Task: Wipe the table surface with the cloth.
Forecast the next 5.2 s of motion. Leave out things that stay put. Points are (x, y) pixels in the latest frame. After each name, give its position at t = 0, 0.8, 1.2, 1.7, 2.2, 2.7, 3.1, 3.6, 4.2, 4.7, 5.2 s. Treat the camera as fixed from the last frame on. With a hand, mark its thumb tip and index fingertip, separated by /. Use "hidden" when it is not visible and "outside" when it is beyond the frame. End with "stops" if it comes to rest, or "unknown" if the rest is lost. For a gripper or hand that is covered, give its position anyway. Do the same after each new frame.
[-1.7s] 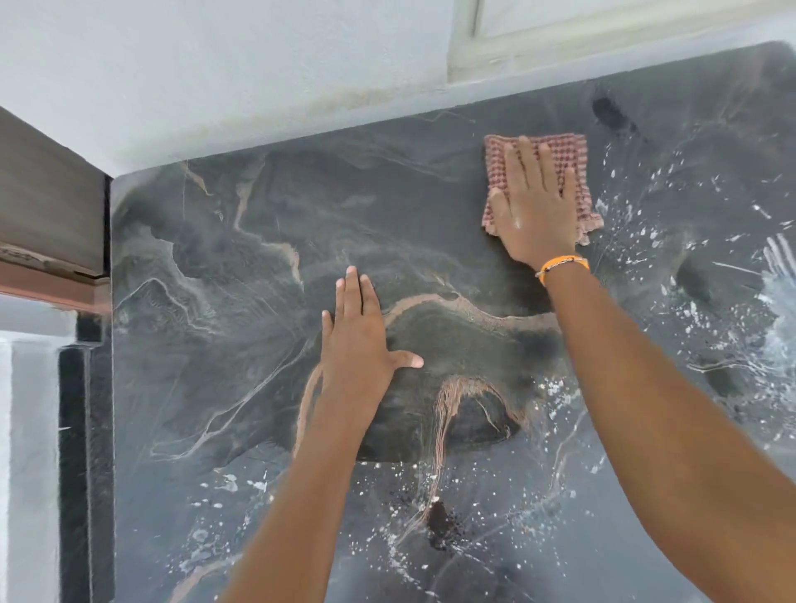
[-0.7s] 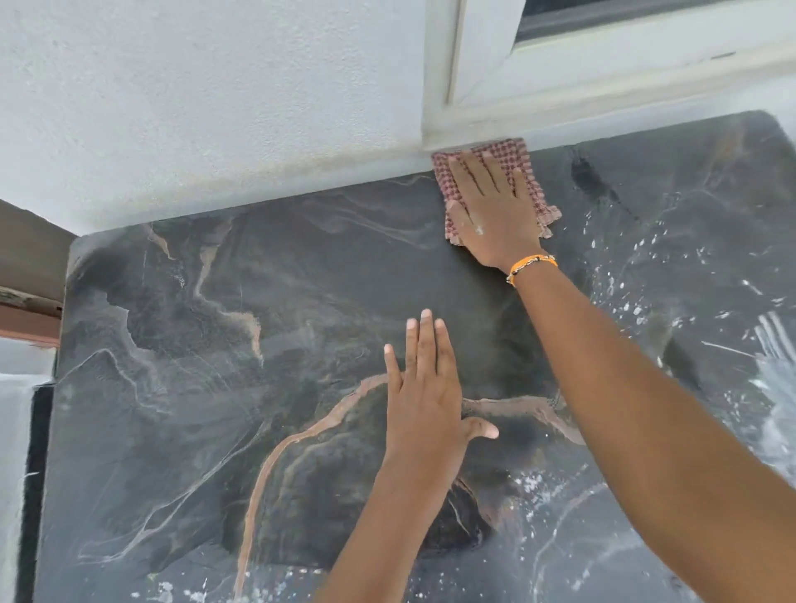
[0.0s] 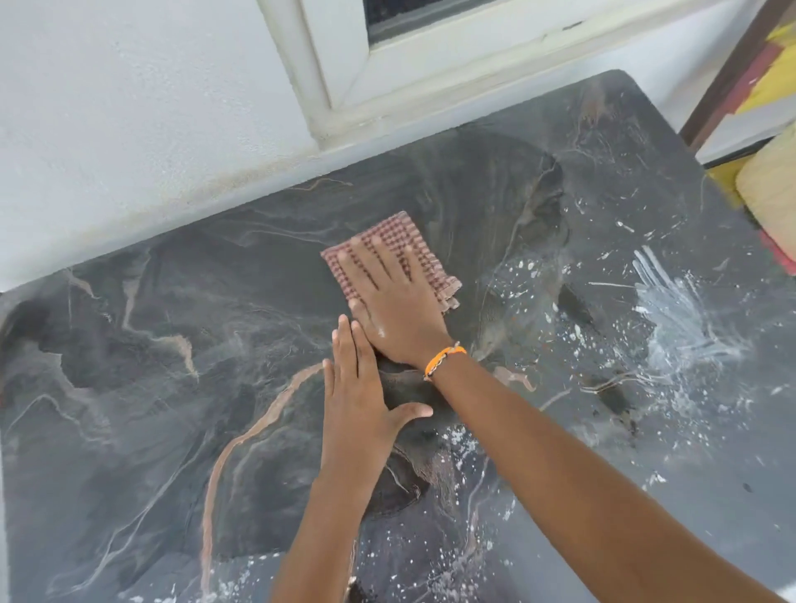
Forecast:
red and white checkered cloth: (389, 275) (488, 315) (480, 390) (560, 440) (531, 311) (576, 271) (579, 175) (387, 190) (447, 189) (294, 220) (565, 130)
left hand: (435, 398)/(350, 315) (431, 438)/(347, 354) (449, 511)/(366, 410) (449, 531)/(368, 415) (516, 399)/(435, 339) (550, 364)/(464, 305) (515, 321)/(429, 271) (476, 320)/(385, 288) (416, 329)/(320, 312) (427, 321)/(329, 301) (564, 287)/(496, 221)
right hand: (359, 299)/(349, 255) (450, 332)/(452, 283) (448, 418)/(431, 367) (513, 444)/(523, 387) (503, 339)/(490, 293) (545, 292)/(537, 245) (548, 190)/(546, 149) (364, 212)/(348, 174) (407, 202)/(414, 159) (268, 245)/(239, 207) (530, 140)/(529, 101)

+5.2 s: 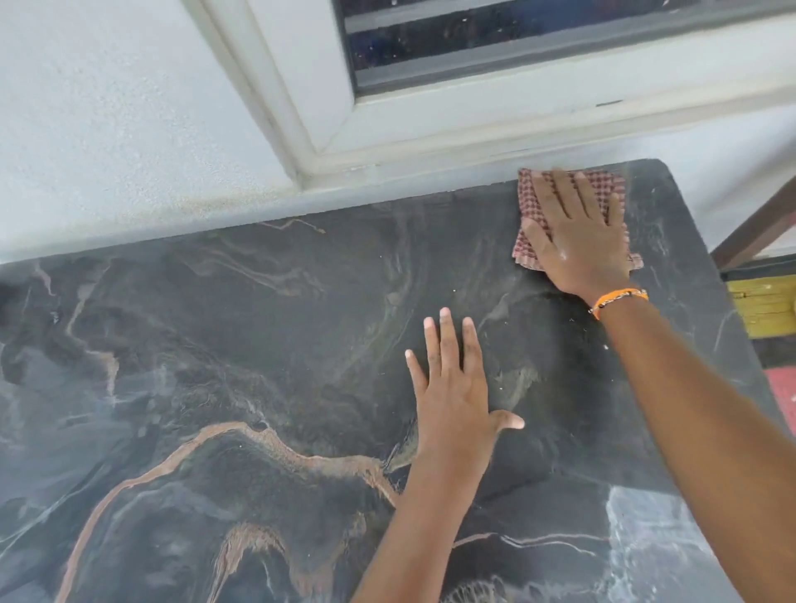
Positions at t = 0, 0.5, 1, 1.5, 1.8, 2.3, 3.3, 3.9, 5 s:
red and white checkered cloth: (572, 220) (501, 267) (652, 208) (406, 222) (517, 210) (683, 282) (726, 383) (689, 391) (753, 404)
left hand: (519, 405)/(460, 312) (522, 406)/(455, 308) (548, 412)/(490, 308) (540, 410)/(488, 317) (549, 409)/(487, 307) (571, 423)/(505, 324) (563, 519)/(521, 397) (560, 602)/(526, 463) outside/(573, 502)
right hand: (530, 223)/(538, 178) (461, 281)/(449, 234) (610, 202)/(623, 158) (372, 233)/(355, 197) (480, 224)/(460, 189) (636, 281)/(648, 236) (670, 383)/(682, 339) (637, 394)/(649, 338) (704, 391)/(745, 348)

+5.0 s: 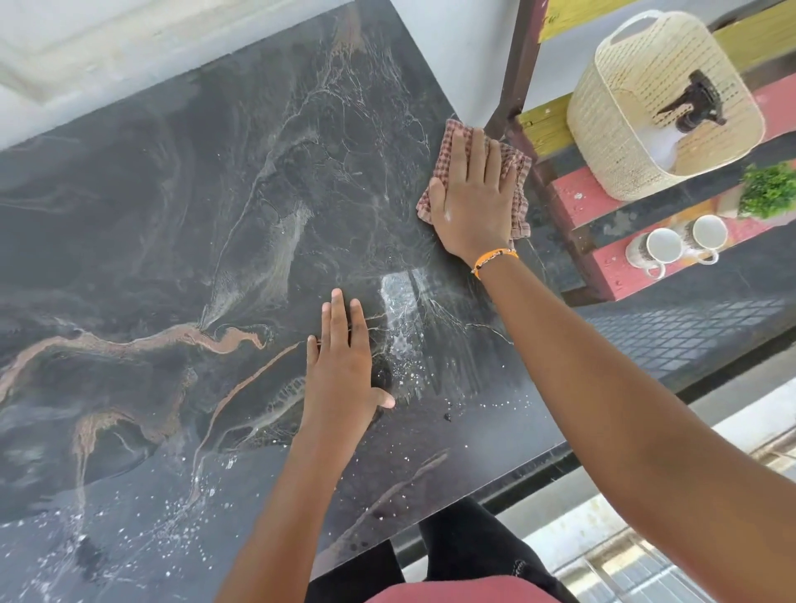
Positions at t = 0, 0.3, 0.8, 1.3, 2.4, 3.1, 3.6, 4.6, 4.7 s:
red and white checkered cloth: (476, 183) (455, 360) (371, 217) (448, 416) (376, 480) (209, 360) (292, 517) (198, 600) (180, 581)
left hand: (394, 393)/(351, 295) (392, 393)/(350, 295) (364, 410)/(289, 328) (359, 478)/(290, 391) (300, 543)/(208, 472) (298, 537)/(193, 480) outside/(82, 598) outside outside
right hand: (439, 183)/(463, 140) (415, 378)/(419, 322) (334, 237)/(341, 184) (411, 440)/(412, 373) (332, 502)/(358, 432) (193, 400)/(161, 342) (259, 547)/(258, 472) outside/(145, 569) outside/(128, 550)

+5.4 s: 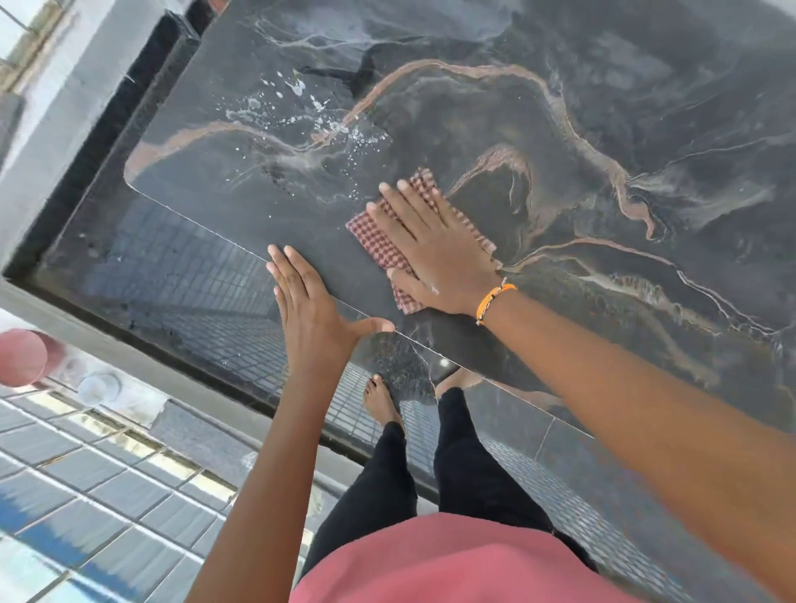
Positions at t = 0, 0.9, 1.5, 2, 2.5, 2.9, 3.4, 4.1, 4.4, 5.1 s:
red and white checkered cloth: (418, 240) (402, 97) (335, 214) (286, 143) (475, 14) (321, 6) (217, 202) (235, 160) (196, 99) (260, 13)
left hand: (400, 321)/(289, 250) (331, 270)/(239, 203) (331, 275)/(226, 208) (277, 262)/(179, 177) (308, 260)/(253, 173) (305, 257)/(254, 169) (246, 272)/(117, 184) (228, 242)/(128, 178) (183, 244)/(104, 170) (212, 139)/(163, 43)
right hand: (392, 267)/(380, 205) (365, 97)/(384, 42) (311, 245)/(289, 182) (249, 147)/(267, 93) outside (289, 14)/outside (187, 229)/(172, 176) (193, 178)/(197, 123) (163, 115)/(152, 70) (223, 21)/outside

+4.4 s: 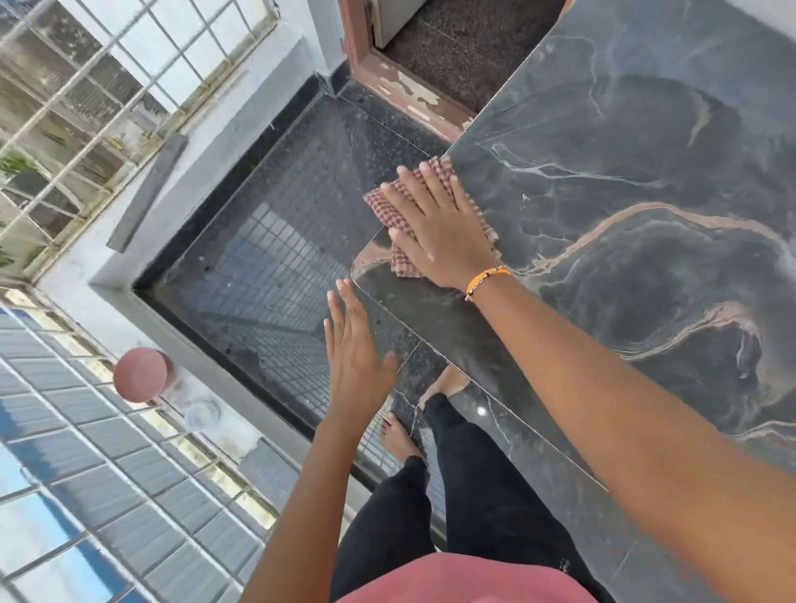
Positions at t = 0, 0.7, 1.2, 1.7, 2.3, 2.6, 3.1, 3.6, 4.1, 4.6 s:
red and white checkered cloth: (428, 218) (496, 143) (750, 128) (567, 56) (776, 75) outside (592, 29) (672, 22) outside (741, 195)
left hand: (389, 350)/(345, 280) (447, 263)/(430, 178) (589, 232)/(556, 135) (594, 226)/(557, 131) (638, 237)/(616, 132) (637, 238)/(615, 134) (641, 205)/(620, 142) (677, 231)/(650, 120) (692, 310)/(716, 196) (725, 311)/(715, 195)
right hand: (398, 230)/(393, 186) (464, 149)/(467, 108) (719, 113)/(757, 81) (535, 54)/(541, 20) (751, 54)/(792, 28) outside (564, 24)/outside (652, 7)/outside outside (707, 187)/(722, 150)

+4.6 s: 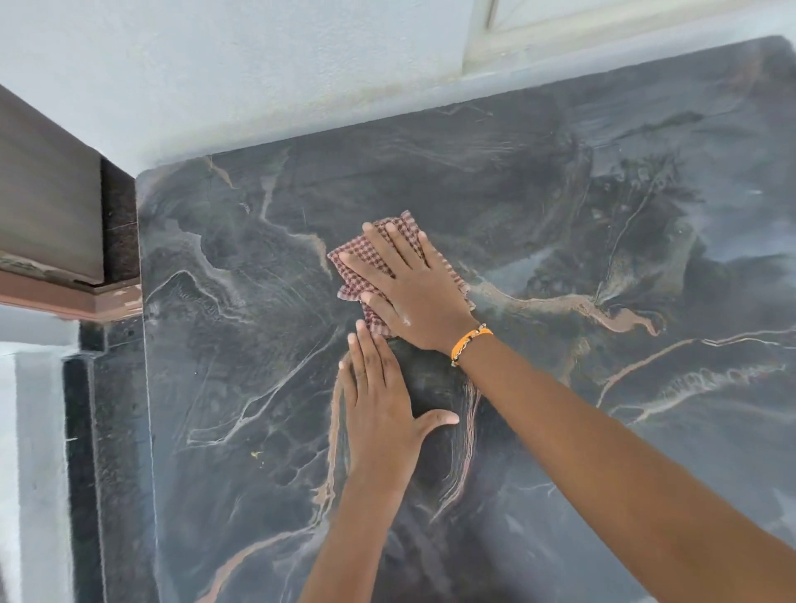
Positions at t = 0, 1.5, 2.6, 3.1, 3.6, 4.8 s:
red and white checkered cloth: (398, 274) (743, 78) outside (668, 258) outside (748, 525)
left hand: (465, 402)/(370, 324) (672, 323)/(603, 236) (746, 348)/(651, 264) (777, 382)/(658, 293) outside/(690, 360) outside/(582, 583)
right hand: (371, 294)/(353, 256) (710, 79)/(715, 43) outside (643, 279)/(631, 231) outside (688, 570)/(699, 473)

